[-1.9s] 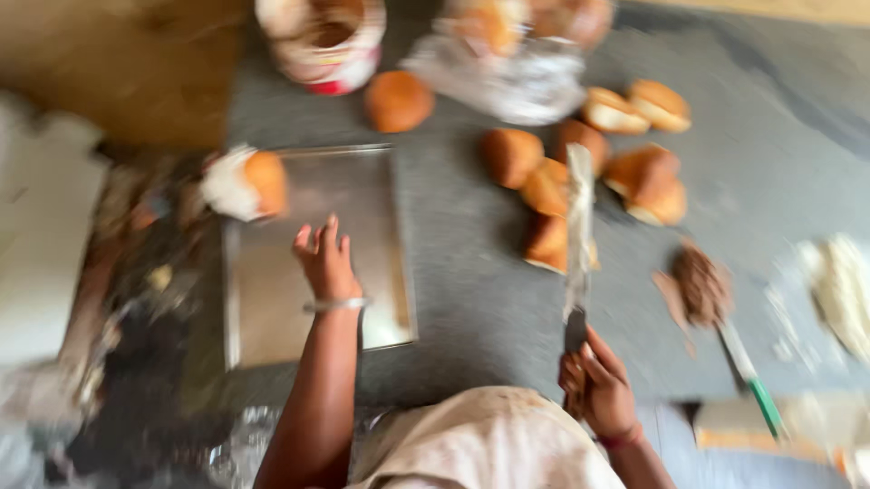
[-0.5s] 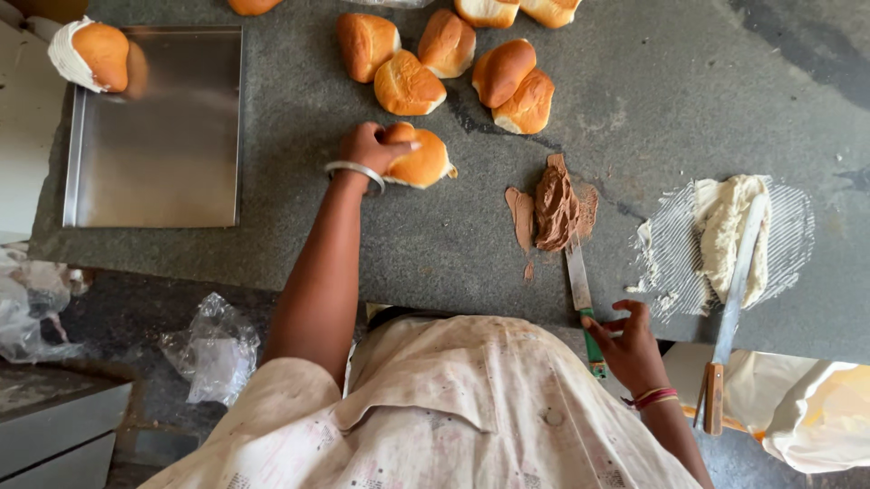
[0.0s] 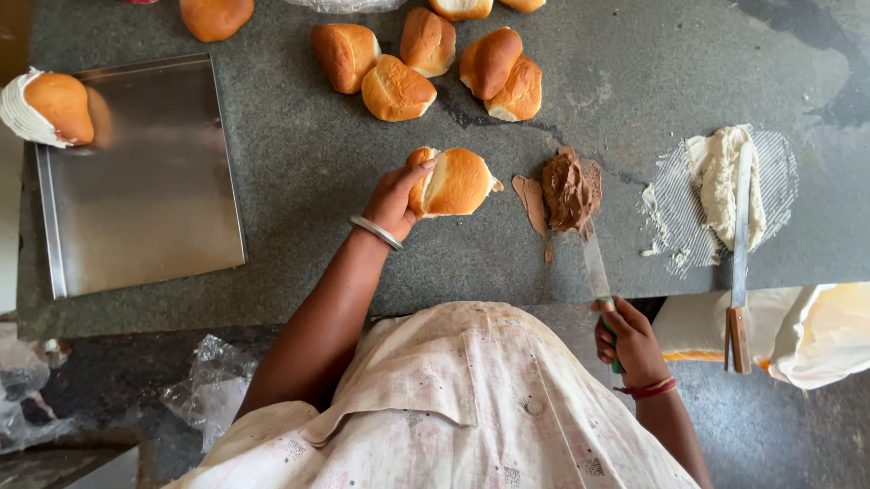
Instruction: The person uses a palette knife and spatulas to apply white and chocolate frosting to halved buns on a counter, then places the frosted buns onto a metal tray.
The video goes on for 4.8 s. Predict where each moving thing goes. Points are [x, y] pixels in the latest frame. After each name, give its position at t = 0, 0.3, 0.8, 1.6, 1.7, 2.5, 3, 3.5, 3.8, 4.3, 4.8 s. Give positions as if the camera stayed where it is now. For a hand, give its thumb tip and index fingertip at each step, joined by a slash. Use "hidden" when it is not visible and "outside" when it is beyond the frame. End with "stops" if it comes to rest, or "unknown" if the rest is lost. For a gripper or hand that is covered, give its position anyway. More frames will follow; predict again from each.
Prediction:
palette knife with green handle: [595, 265] [603, 274] [641, 214] [616, 245] [588, 221] [490, 130] [484, 152] [511, 206] [537, 232] [570, 229] [588, 201]
halved bun: [453, 182] [438, 180] [448, 181] [462, 171] [476, 156] [460, 118] [462, 121] [454, 124] [436, 120] [452, 140] [443, 169]
left hand: [427, 166]/[433, 160] [416, 163]/[429, 152] [432, 163]/[442, 151] [439, 154]/[449, 139] [452, 142]/[461, 125] [431, 105]/[433, 91] [417, 101]/[435, 90] [401, 101]/[424, 96] [387, 99]/[411, 93] [411, 116]/[434, 109] [403, 154]/[428, 135]
right hand: [604, 306]/[591, 313] [623, 317]/[602, 329] [617, 291]/[633, 265] [640, 328]/[633, 291] [606, 310]/[604, 269] [523, 241]/[524, 195] [531, 257]/[520, 213] [573, 302]/[550, 250] [637, 339]/[605, 286] [660, 295]/[623, 266] [721, 253]/[661, 220]

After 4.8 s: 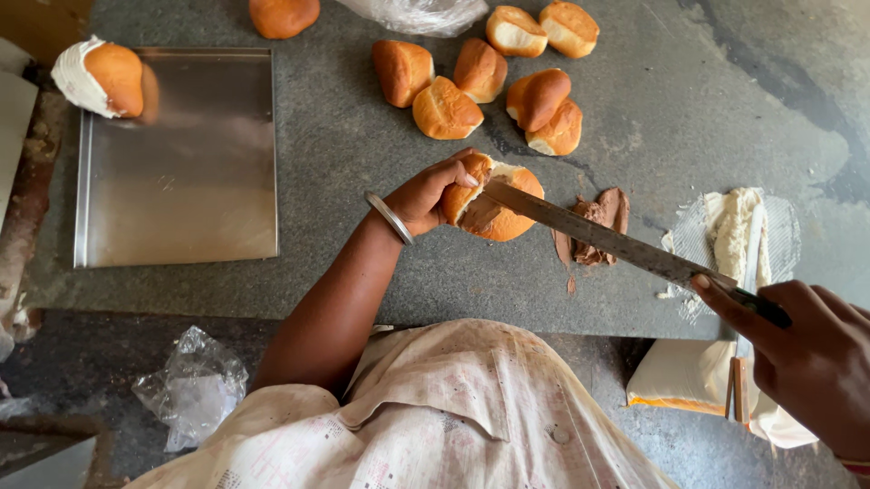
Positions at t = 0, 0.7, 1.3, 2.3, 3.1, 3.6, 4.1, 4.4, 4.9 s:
serrated knife with wooden handle: [746, 310] [746, 310] [746, 310] [746, 310] [746, 310] [727, 318] [730, 330] [720, 255] [622, 179]
palette knife with green handle: [639, 254] [614, 287] [672, 197] [681, 281] [672, 272] [655, 265] stops
halved bun: [493, 197] [482, 186] [553, 249] [538, 227] [552, 228] [551, 222] [548, 233] [586, 246] [552, 255]
left hand: [471, 177]/[494, 164] [460, 165]/[477, 159] [518, 207]/[550, 222] [526, 200]/[532, 208] [537, 200]/[545, 205] [531, 191]/[546, 197] [529, 200]/[543, 206] [568, 203]/[589, 216] [541, 200]/[569, 218]
right hand: [758, 326]/[706, 285] [717, 375]/[686, 331] [592, 275]/[581, 269] [637, 361]/[646, 325] [598, 341]/[634, 303] [713, 353]/[722, 352] [702, 363]/[685, 376] [700, 339]/[667, 340] [639, 279]/[605, 283]

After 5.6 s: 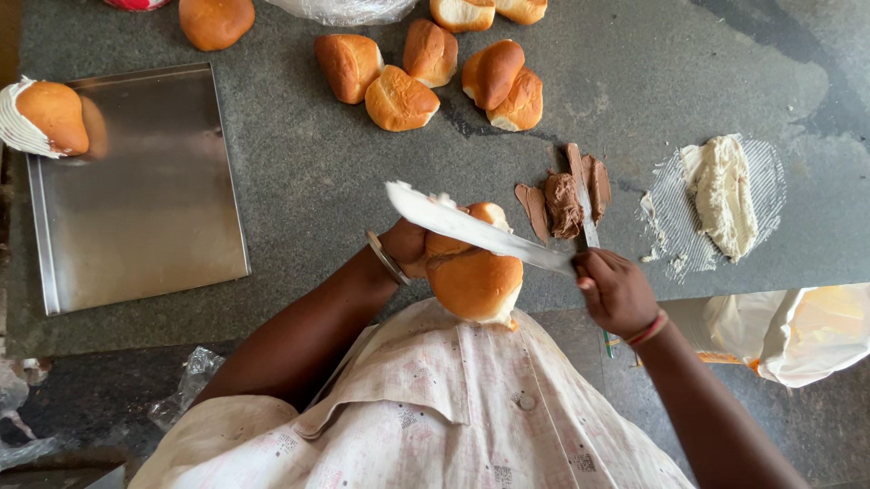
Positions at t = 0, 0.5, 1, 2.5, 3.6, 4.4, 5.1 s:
serrated knife with wooden handle: [523, 250] [642, 274] [777, 300] [590, 270] [599, 297] [567, 236] [518, 222]
halved bun: [473, 265] [462, 240] [525, 191] [487, 221] [483, 212] [493, 207] [470, 137]
left hand: [456, 202]/[491, 217] [450, 182]/[489, 197] [502, 150]/[526, 153] [475, 153]/[509, 173] [468, 153]/[500, 181] [472, 168]/[499, 174] [426, 127]/[453, 115]
right hand: [578, 277]/[583, 276] [713, 307]/[711, 304] [762, 342]/[737, 356] [637, 315]/[640, 288] [659, 335]/[665, 373] [614, 305]/[607, 271] [573, 291]/[558, 253]

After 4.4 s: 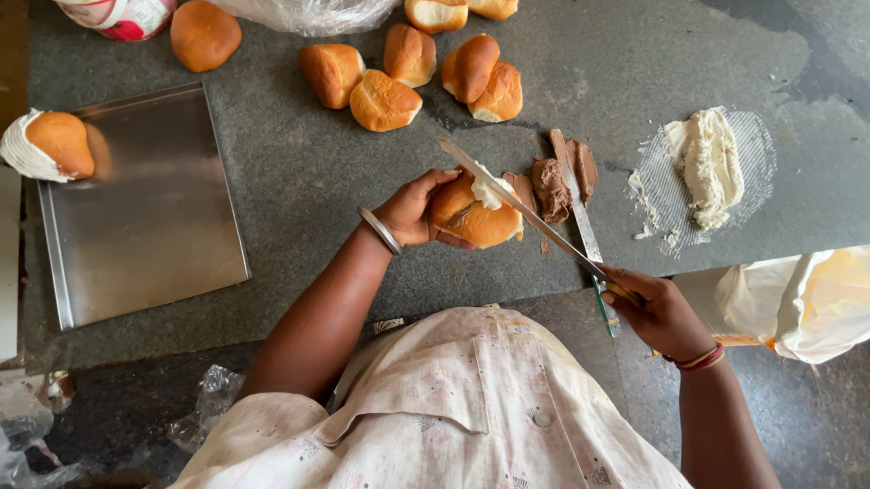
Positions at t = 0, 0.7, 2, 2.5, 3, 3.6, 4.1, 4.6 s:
serrated knife with wooden handle: [551, 234] [503, 222] [489, 214] [654, 210] [737, 225] [799, 242] [778, 187] hidden
halved bun: [476, 209] [448, 141] [434, 151] [440, 197] [512, 195] [517, 221] [483, 235] [379, 224]
left hand: [451, 171]/[479, 176] [401, 134]/[429, 120] [386, 145]/[414, 133] [399, 170]/[429, 163] [492, 165]/[513, 164] [499, 197]/[517, 192] [461, 219]/[477, 211] [350, 250]/[344, 234]
right hand: [604, 299]/[595, 266] [561, 288]/[542, 251] [547, 276]/[527, 241] [652, 290]/[654, 257] [745, 273]/[751, 253] [811, 305]/[815, 267] [789, 219]/[780, 225] [486, 261]/[469, 233]

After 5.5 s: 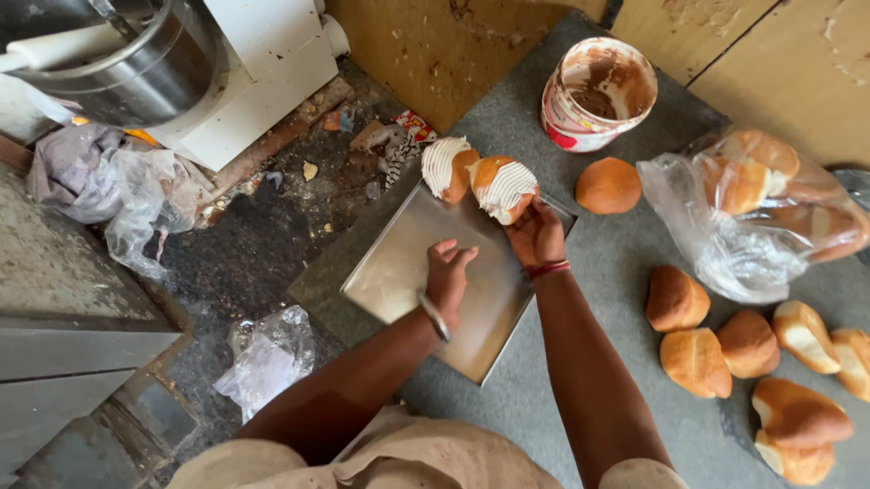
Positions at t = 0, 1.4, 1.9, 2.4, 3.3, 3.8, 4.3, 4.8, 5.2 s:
palette knife with green handle: hidden outside outside outside outside outside outside [820, 480] outside
halved bun: [503, 187] [529, 205] stops
halved bun: [695, 363] [695, 363] [695, 363] [695, 363] [695, 363] [689, 337] [643, 354] [688, 456] outside
left hand: [474, 249]/[455, 242] [716, 472]/[705, 473] outside outside outside [728, 391]/[756, 349] [687, 409]/[693, 353] outside/[715, 453] outside
right hand: [537, 201]/[521, 191] outside outside outside outside outside outside outside outside

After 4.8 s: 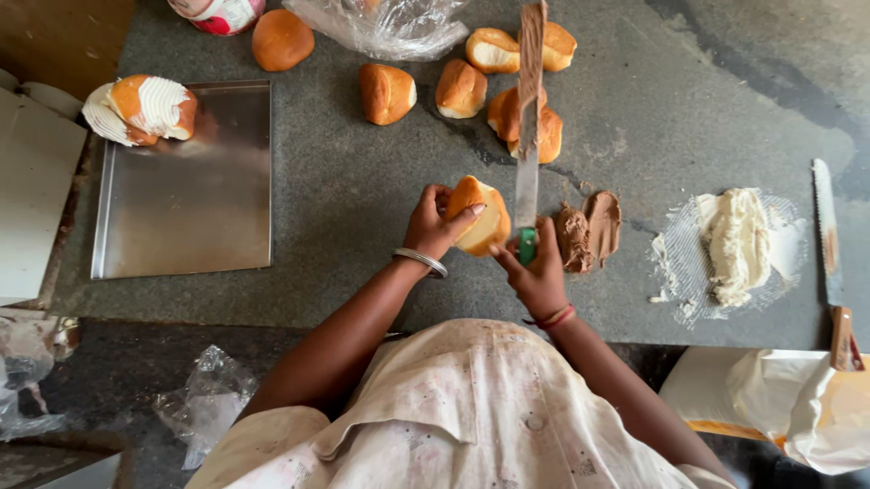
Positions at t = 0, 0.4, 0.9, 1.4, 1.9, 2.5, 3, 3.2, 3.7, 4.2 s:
palette knife with green handle: [529, 156] [569, 161] [670, 286] [615, 331] [612, 291] [553, 234] [597, 286] [634, 286] [605, 276] [578, 265]
halved bun: [477, 216] [507, 234] [516, 243] [515, 225] [534, 201] [495, 167] [475, 162] [496, 192] [506, 202] [495, 197]
left hand: [479, 210]/[451, 194] [493, 220]/[503, 216] [503, 225]/[525, 221] [498, 208]/[523, 198] [513, 183]/[540, 174] [482, 156]/[490, 137] [452, 150]/[469, 137] [468, 172]/[488, 163] [481, 188]/[498, 174] [472, 180]/[487, 168]
right hand: [496, 249]/[520, 223] [533, 251]/[554, 232] [675, 331]/[661, 344] [639, 391]/[634, 411] [626, 355]/[607, 359] [589, 317]/[592, 272] [647, 374]/[643, 328] [647, 372]/[655, 330] [636, 356]/[636, 309] [621, 350]/[614, 301]

